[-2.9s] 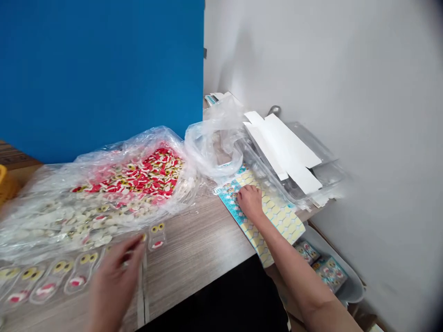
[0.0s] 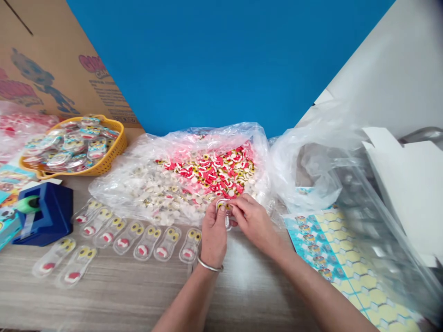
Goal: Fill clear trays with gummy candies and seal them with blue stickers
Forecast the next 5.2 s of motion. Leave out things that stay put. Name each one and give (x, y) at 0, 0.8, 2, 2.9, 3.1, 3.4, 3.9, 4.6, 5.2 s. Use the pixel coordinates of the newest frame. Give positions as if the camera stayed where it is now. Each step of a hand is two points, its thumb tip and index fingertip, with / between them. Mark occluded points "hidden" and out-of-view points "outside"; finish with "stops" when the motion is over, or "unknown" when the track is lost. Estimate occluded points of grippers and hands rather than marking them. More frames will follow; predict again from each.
clear gummy candy tray: (225, 213) (218, 212) (118, 217) (202, 213) (220, 228) (237, 241) (229, 224) (249, 239) (274, 250)
right hand: (235, 205)/(229, 205) (235, 196)/(231, 198) (234, 194)/(233, 192) (235, 198)/(235, 198) (237, 226)/(235, 222) (249, 246)/(244, 242) (241, 183)/(240, 184) (255, 258)/(245, 253) (323, 238)/(315, 231)

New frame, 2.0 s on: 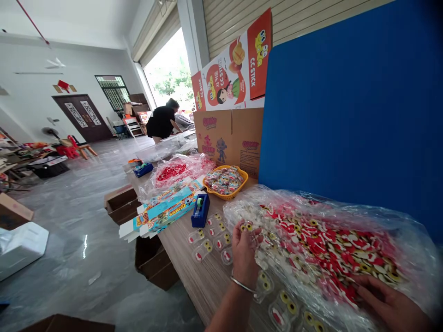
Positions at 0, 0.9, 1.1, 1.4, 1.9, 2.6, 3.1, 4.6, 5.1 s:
clear gummy candy tray: (251, 233) (325, 278) (352, 315) outside (369, 319) outside outside hidden outside
left hand: (251, 228)/(246, 224) (297, 250)/(310, 255) (319, 276)/(339, 284) (347, 309)/(365, 314) (337, 289)/(346, 288) outside outside unknown
right hand: (355, 287)/(351, 284) (366, 291)/(364, 292) (374, 328)/(368, 321) outside (371, 279)/(368, 279) outside outside outside outside

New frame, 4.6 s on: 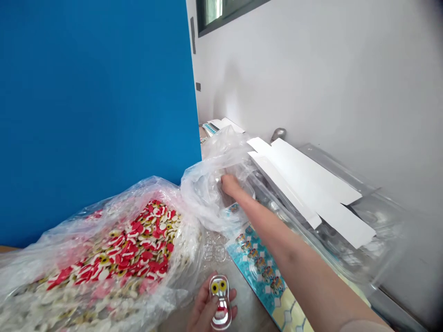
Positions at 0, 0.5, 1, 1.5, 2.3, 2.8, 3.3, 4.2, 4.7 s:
clear gummy candy tray: hidden (221, 321) (206, 318) outside outside outside outside outside outside
clear gummy candy tray: hidden hidden hidden hidden hidden hidden hidden (184, 304) (143, 302)
clear plastic tray lid: hidden hidden (228, 228) outside hidden hidden hidden hidden hidden
right hand: (218, 185)/(221, 180) (219, 185)/(216, 178) (228, 223)/(224, 214) outside outside outside (270, 283)/(266, 282) (191, 303)/(183, 307) (168, 227)/(168, 225)

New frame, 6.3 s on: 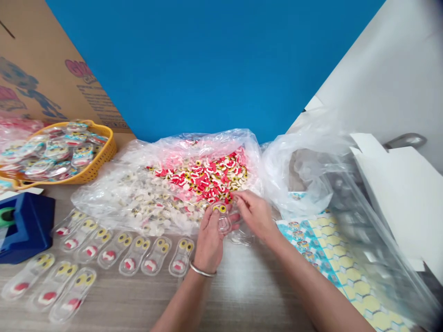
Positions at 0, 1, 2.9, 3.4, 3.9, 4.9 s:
clear gummy candy tray: (224, 218) (241, 247) hidden (268, 282) (262, 280) outside
clear plastic tray lid: hidden hidden hidden (294, 189) (296, 260) outside
left hand: (219, 208)/(222, 204) (239, 224)/(254, 227) unknown
right hand: (236, 199)/(228, 197) (249, 244)/(247, 255) (283, 173)/(284, 170) (297, 186)/(298, 183) (311, 268)/(300, 257) (135, 313)/(130, 313)

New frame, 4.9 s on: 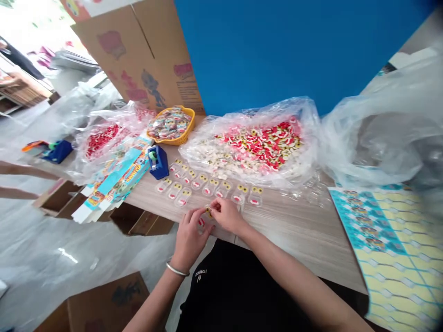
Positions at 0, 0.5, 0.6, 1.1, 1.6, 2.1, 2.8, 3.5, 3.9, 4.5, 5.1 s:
clear gummy candy tray: (204, 219) (192, 198) stops
clear gummy candy tray: hidden hidden hidden hidden hidden (277, 177) (279, 175) (277, 176) (276, 176) (273, 173) (287, 187)
left hand: (211, 223)/(208, 209) (196, 208)/(195, 202) unknown
right hand: (214, 210)/(211, 209) (246, 219)/(244, 217) (287, 224)/(282, 220) (335, 209)/(329, 207) (304, 175)/(296, 174) (290, 154)/(287, 156) (288, 156)/(282, 155) (287, 174)/(279, 165) (284, 168)/(276, 168) (291, 158)/(285, 159) (291, 192)/(287, 193)

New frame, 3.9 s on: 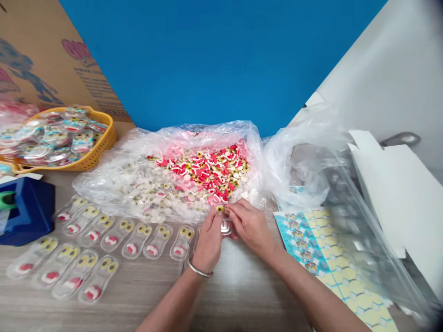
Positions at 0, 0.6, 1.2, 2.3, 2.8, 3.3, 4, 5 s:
clear gummy candy tray: (224, 219) (220, 217) (237, 236) hidden (258, 243) (261, 255) (269, 263) (251, 256)
clear plastic tray lid: hidden hidden hidden hidden hidden (307, 158) (287, 189) (251, 256)
right hand: (232, 208)/(225, 206) (240, 192)/(234, 192) (242, 242)/(237, 242) unknown

